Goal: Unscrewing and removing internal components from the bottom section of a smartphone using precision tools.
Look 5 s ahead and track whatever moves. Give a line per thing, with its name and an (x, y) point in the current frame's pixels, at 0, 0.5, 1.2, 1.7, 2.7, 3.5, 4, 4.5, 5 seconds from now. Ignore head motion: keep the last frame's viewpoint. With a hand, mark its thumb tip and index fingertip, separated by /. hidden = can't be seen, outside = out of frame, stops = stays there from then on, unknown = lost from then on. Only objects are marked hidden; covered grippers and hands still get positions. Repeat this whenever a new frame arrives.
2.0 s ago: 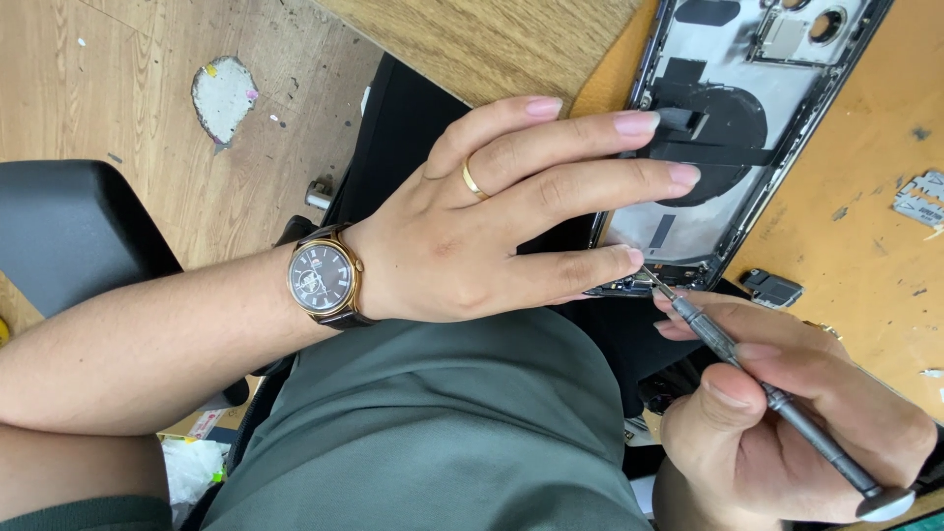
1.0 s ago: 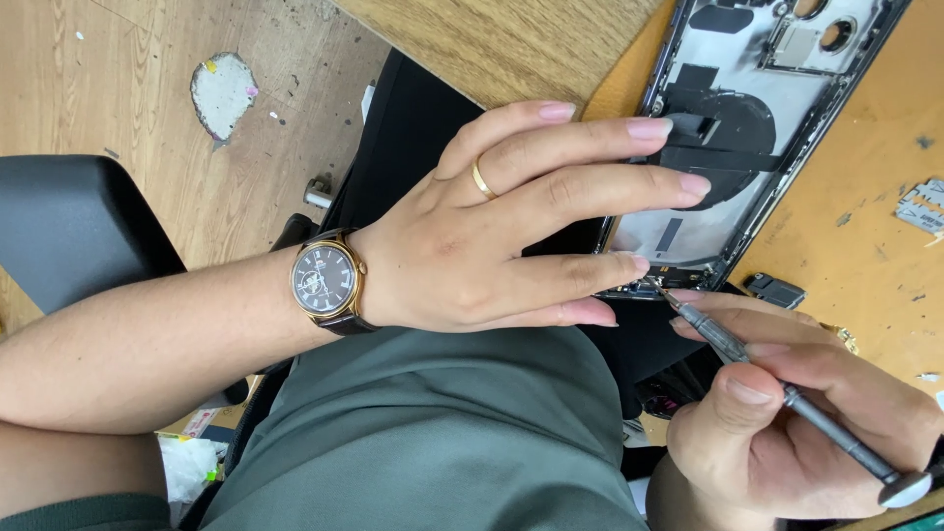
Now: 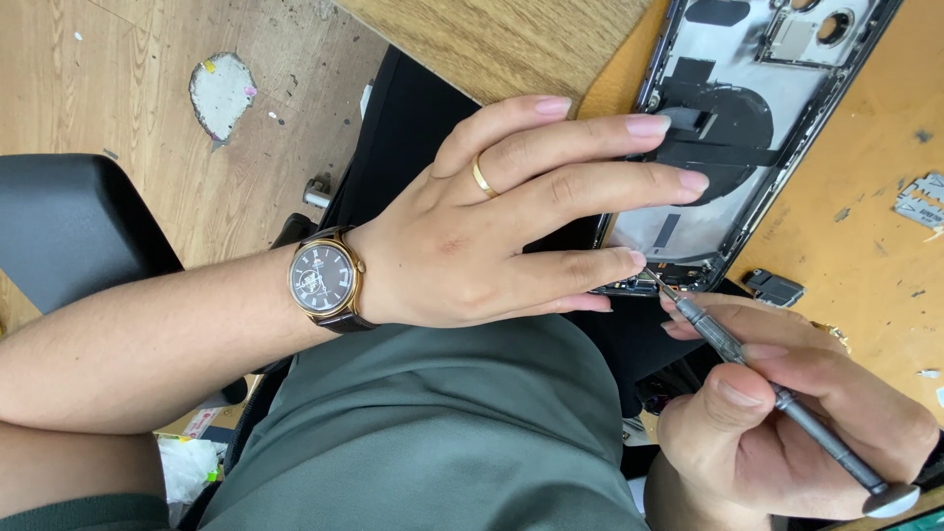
gray precision screwdriver: (767, 385) (764, 388) (773, 397) (706, 475) (783, 401) (738, 414) (729, 413) (736, 411) (779, 379)
open smartphone housing: (736, 133) (735, 131) (743, 133) (762, 143) (797, 116) (792, 110) (775, 110) (773, 113) (767, 114)
left hand: (634, 254)/(619, 267) (639, 251)/(617, 268) (646, 257)/(631, 268) (687, 294)/(713, 265) (691, 308)/(705, 246) (672, 261)/(681, 286) (663, 255)/(712, 205) (676, 288)/(678, 270) (659, 272)/(639, 250)
right hand: (740, 365)/(778, 352) (732, 365)/(775, 352) (742, 376)/(767, 364) (667, 522)/(713, 491) (753, 385)/(791, 382) (717, 374)/(764, 387) (693, 392)/(747, 374) (717, 365)/(747, 365) (752, 338)/(771, 362)

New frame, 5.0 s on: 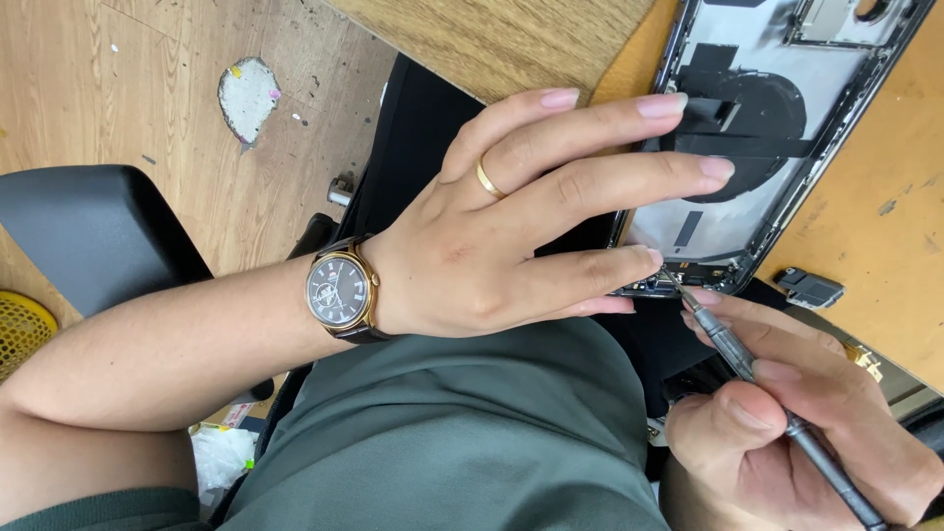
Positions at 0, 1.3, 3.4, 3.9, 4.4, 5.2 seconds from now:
gray precision screwdriver: (776, 404) (771, 404) (761, 373) (765, 379) stops
open smartphone housing: (757, 124) (753, 129) (707, 130) (708, 129) (723, 130) (726, 125)
left hand: (641, 292)/(628, 266) (642, 286)/(629, 273) (614, 248)/(651, 227) (613, 250)/(664, 221) (626, 242)/(668, 227) (617, 253)/(663, 234)
right hand: (744, 361)/(772, 383) (705, 378)/(759, 364) (704, 387)/(813, 400) (711, 390)/(809, 368) (704, 397)/(810, 350) (712, 390)/(787, 353)

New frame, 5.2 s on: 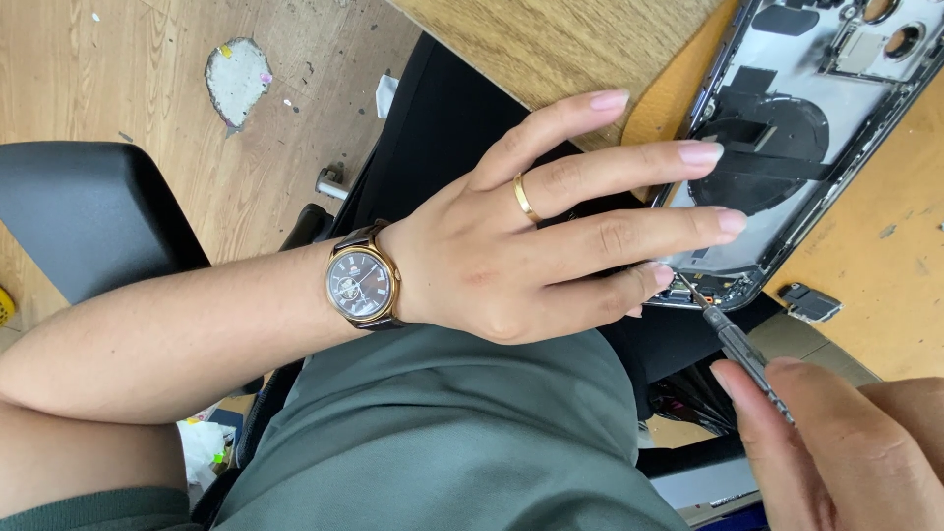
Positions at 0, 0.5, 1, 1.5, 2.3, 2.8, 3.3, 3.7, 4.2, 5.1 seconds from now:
gray precision screwdriver: (765, 383) (767, 379) (766, 376) (764, 380) (758, 379) (887, 404) outside outside (855, 339) (836, 321)
open smartphone housing: (782, 140) (783, 139) (783, 139) (780, 139) (781, 137) (796, 124) (890, 150) (888, 157) (871, 168) (858, 158)
small black speaker module: (810, 302) (810, 302) (810, 302) (810, 302) (810, 302) (810, 302) (810, 302) (810, 309) (734, 296) (731, 292)
left hand: (666, 256)/(709, 239) (662, 259)/(699, 242) (661, 258)/(687, 257) (651, 259)/(697, 243) (650, 271)/(689, 246) (661, 266)/(694, 241) (775, 269)/(802, 285) (797, 360)/(846, 278) (784, 332)/(814, 264) (756, 320)/(780, 255)
right hand: (720, 391)/(795, 358) (720, 396)/(810, 351) (723, 394)/(812, 351) (715, 398)/(811, 348) (708, 379)/(794, 360) unknown

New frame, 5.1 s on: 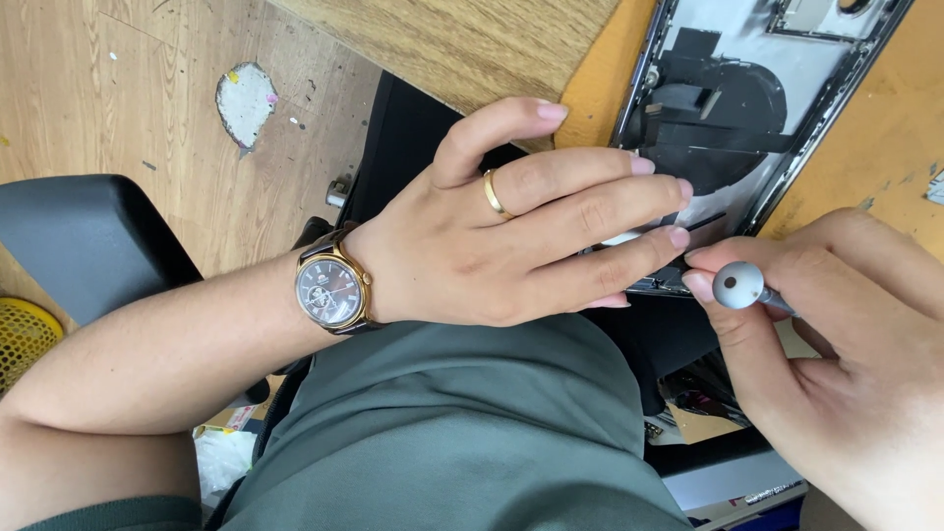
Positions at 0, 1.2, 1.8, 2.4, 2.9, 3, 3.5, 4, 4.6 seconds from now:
gray precision screwdriver: (758, 294) (713, 343) (741, 339) (708, 363) (759, 320) (754, 321) (728, 335) (767, 417) (826, 387)
open smartphone housing: (730, 115) (730, 107) (727, 107) (797, 98) (788, 112) (792, 113) (813, 128) (906, 236) (792, 439)
small black speaker module: (679, 271) (681, 270) (690, 267) (709, 265) (708, 271) (708, 271) (670, 271) hidden hidden
left hand: (645, 295)/(674, 226) (647, 239)/(639, 255) (666, 241)/(647, 250) (704, 261)/(728, 237) (730, 267)/(748, 245) (727, 267)/(748, 245) (688, 326)/(709, 255) (849, 318)/outside outside/(866, 524)
right hand: (712, 266)/(706, 256) (691, 283)/(711, 255) (688, 289)/(726, 250) (735, 282)/(723, 261) (778, 272)/(763, 232) (788, 268)/(748, 241) (735, 290)/(734, 262) (888, 392)/(813, 320) (846, 523)/(805, 491)

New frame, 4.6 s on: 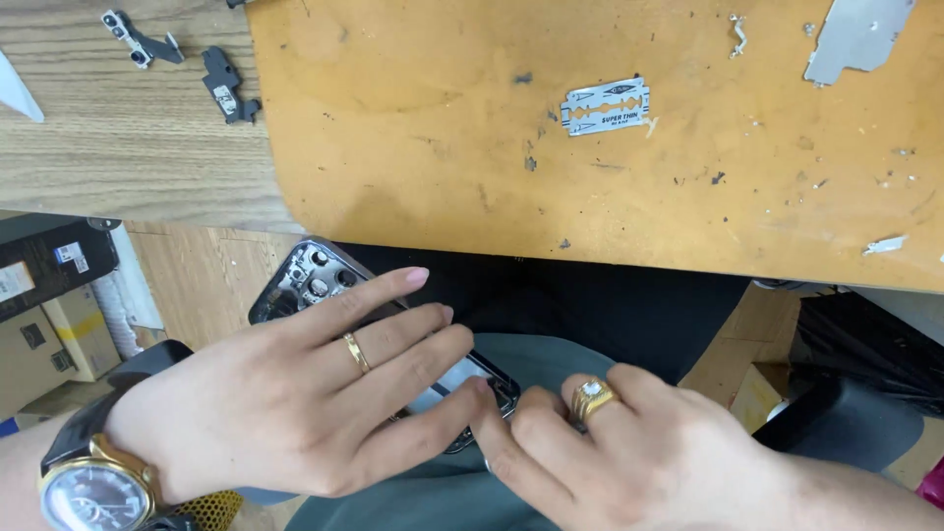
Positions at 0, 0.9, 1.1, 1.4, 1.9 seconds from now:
gray precision screwdriver: (483, 302) (571, 251) (563, 248) (579, 246) (629, 271)
open smartphone housing: (383, 342) (430, 158) (421, 155) (436, 153) (432, 149)
left hand: (458, 405)/(464, 392) (506, 185)/(523, 152) (496, 173)/(520, 138) (503, 184)/(547, 158) (495, 176)/(547, 164)
right hand: (523, 409)/(496, 392) (643, 209)/(549, 161) (624, 206)/(541, 165) (613, 217)/(564, 170) (655, 228)/(599, 181)

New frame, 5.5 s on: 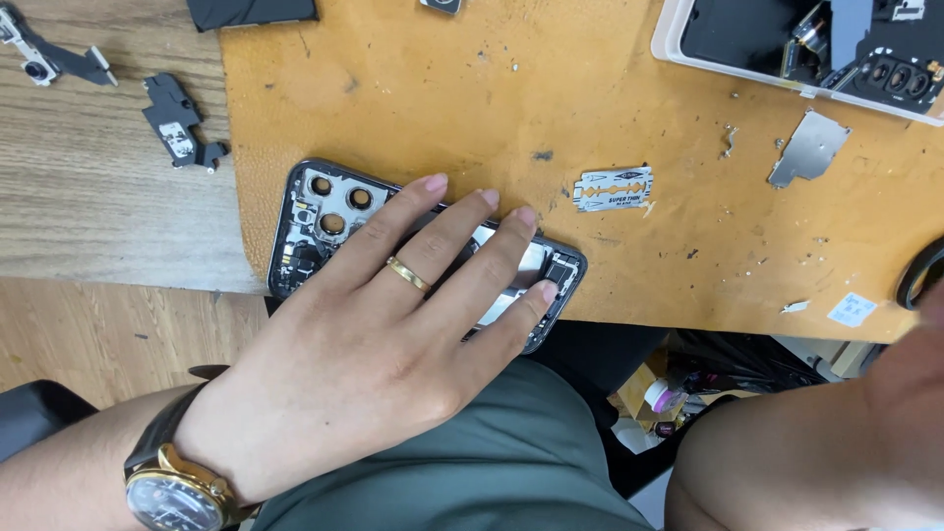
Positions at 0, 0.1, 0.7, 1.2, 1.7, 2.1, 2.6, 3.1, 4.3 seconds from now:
gray precision screwdriver: hidden (903, 171) (718, 87) (787, 371) (826, 307) (673, 125) (658, 102) (674, 116) (648, 366)
open smartphone housing: (428, 255) (436, 259) (438, 259) (437, 260) (446, 267) (418, 262) (408, 255) (413, 254) (411, 246)
left hand: (520, 301)/(530, 289) (524, 304)/(536, 289) (537, 301)/(538, 278) (525, 312)/(545, 288) (533, 306)/(553, 294) (522, 292)/(520, 245) (507, 284)/(508, 234) (514, 286)/(514, 235) (514, 276)/(494, 261)

